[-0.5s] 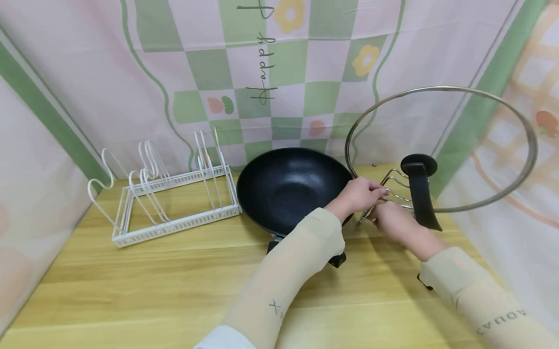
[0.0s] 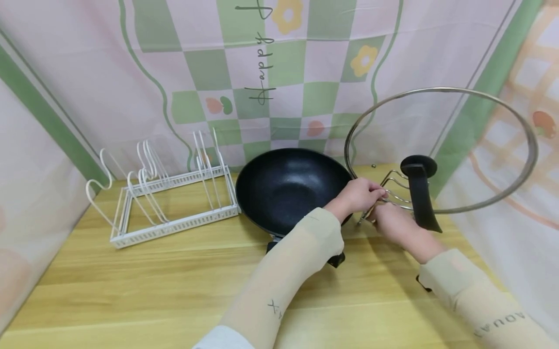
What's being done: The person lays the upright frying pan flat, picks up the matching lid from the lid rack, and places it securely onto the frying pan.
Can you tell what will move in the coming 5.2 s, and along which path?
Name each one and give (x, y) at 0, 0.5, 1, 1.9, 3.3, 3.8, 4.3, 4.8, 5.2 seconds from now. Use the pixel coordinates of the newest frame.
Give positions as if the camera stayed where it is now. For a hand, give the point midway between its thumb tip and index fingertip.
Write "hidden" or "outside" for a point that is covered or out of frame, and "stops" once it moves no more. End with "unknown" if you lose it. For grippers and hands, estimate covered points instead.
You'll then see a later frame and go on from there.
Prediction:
glass lid with black handle: (440, 150) (444, 156) (445, 160) (448, 167) (449, 172) stops
chrome wire lid rack: (395, 204) (395, 209) (394, 211) (395, 216) (396, 221) stops
left hand: (398, 193) (397, 197) (394, 199) (392, 204) (392, 209) stops
right hand: (385, 223) (385, 226) (384, 228) (380, 231) (381, 234) (380, 238) (376, 232) (383, 220) (398, 201)

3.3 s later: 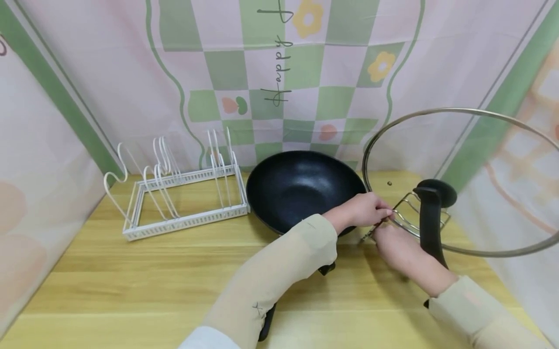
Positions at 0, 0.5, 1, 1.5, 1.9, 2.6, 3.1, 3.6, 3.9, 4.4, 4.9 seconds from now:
right hand: (391, 241) (390, 244) (387, 239) (395, 227) (412, 209) (458, 194) (444, 197) (435, 200) (433, 200) (435, 200) (438, 198)

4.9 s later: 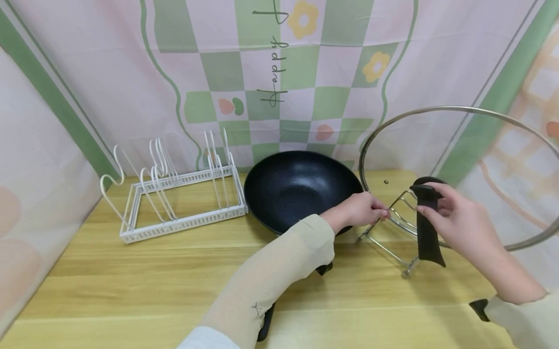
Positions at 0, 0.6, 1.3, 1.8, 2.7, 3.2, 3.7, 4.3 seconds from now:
glass lid with black handle: (463, 178) (463, 177) (464, 174) (469, 169) (474, 162) (484, 154) (488, 146) (488, 139)
right hand: (433, 196) (434, 194) (437, 191) (443, 189) (453, 180) (466, 174) (472, 167) (476, 159)

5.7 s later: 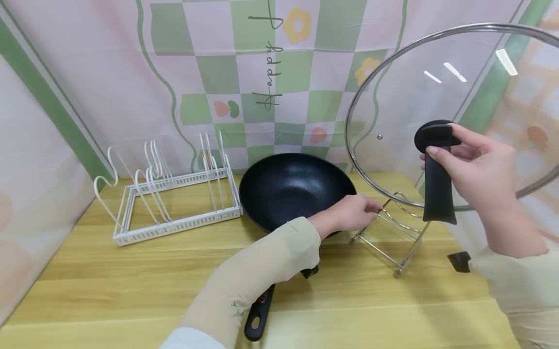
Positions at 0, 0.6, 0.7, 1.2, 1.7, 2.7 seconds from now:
glass lid with black handle: (460, 117) (450, 111) (447, 110) (433, 109) (403, 111) (353, 120)
left hand: (392, 211) (373, 188) (367, 184) (331, 171) (306, 154) (281, 154)
right hand: (444, 136) (435, 130) (432, 129) (420, 128) (399, 126) (356, 130)

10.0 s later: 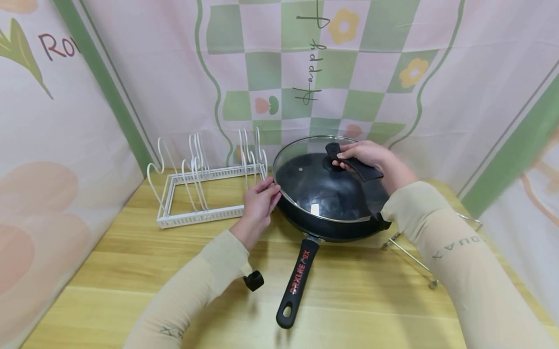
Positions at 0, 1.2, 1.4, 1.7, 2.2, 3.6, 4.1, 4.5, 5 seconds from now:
glass lid with black handle: (335, 177) (332, 182) (332, 183) (331, 184) (331, 185) (329, 188) stops
left hand: (290, 182) (289, 186) (288, 186) (288, 186) (288, 188) (287, 191) stops
right hand: (350, 150) (348, 155) (347, 156) (347, 157) (346, 158) (344, 163) stops

